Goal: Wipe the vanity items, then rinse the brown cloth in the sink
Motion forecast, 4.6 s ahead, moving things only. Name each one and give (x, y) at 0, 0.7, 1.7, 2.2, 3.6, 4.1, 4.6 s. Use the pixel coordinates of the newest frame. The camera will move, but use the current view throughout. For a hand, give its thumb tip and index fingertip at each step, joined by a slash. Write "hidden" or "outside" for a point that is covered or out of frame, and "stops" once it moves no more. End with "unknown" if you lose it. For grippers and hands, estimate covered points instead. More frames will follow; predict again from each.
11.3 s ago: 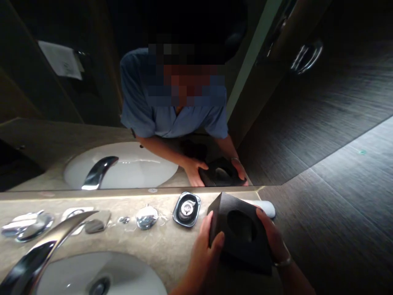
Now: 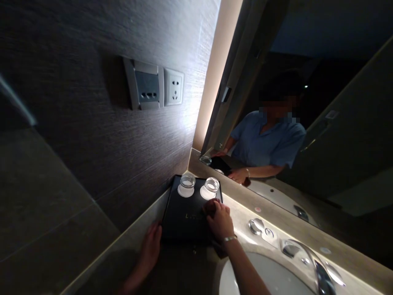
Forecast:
brown cloth: (211, 209) (196, 206) (236, 222) (236, 242) (238, 231) (197, 204) outside
left hand: (159, 228)/(160, 223) (161, 228)/(163, 222) (162, 226)/(164, 218) (194, 235)/(194, 229) unknown
right hand: (214, 217)/(217, 203) (188, 215)/(190, 204) (219, 212)/(218, 205) (229, 229)/(224, 219) (231, 223)/(227, 209) (186, 216)/(179, 205) outside

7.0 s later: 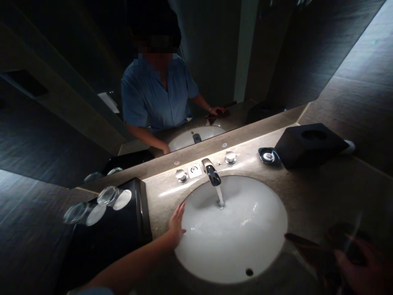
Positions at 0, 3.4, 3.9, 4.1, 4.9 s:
brown cloth: (332, 250) (224, 206) (224, 233) (229, 217) (222, 217)
left hand: (184, 233)/(186, 210) (190, 217)/(192, 214) (210, 231)/(211, 216) (200, 232)/(200, 228) (181, 253)/(187, 249)
right hand: (339, 248)/(347, 237) (255, 207)/(252, 198) (225, 219)/(227, 225) unknown

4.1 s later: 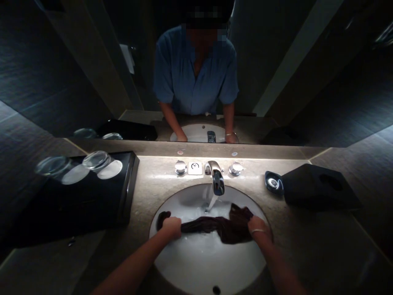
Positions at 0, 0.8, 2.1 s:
brown cloth: (212, 225) (204, 221) (186, 226)
left hand: (179, 230)/(179, 225) (154, 247)/(162, 245) (158, 243)/(164, 238)

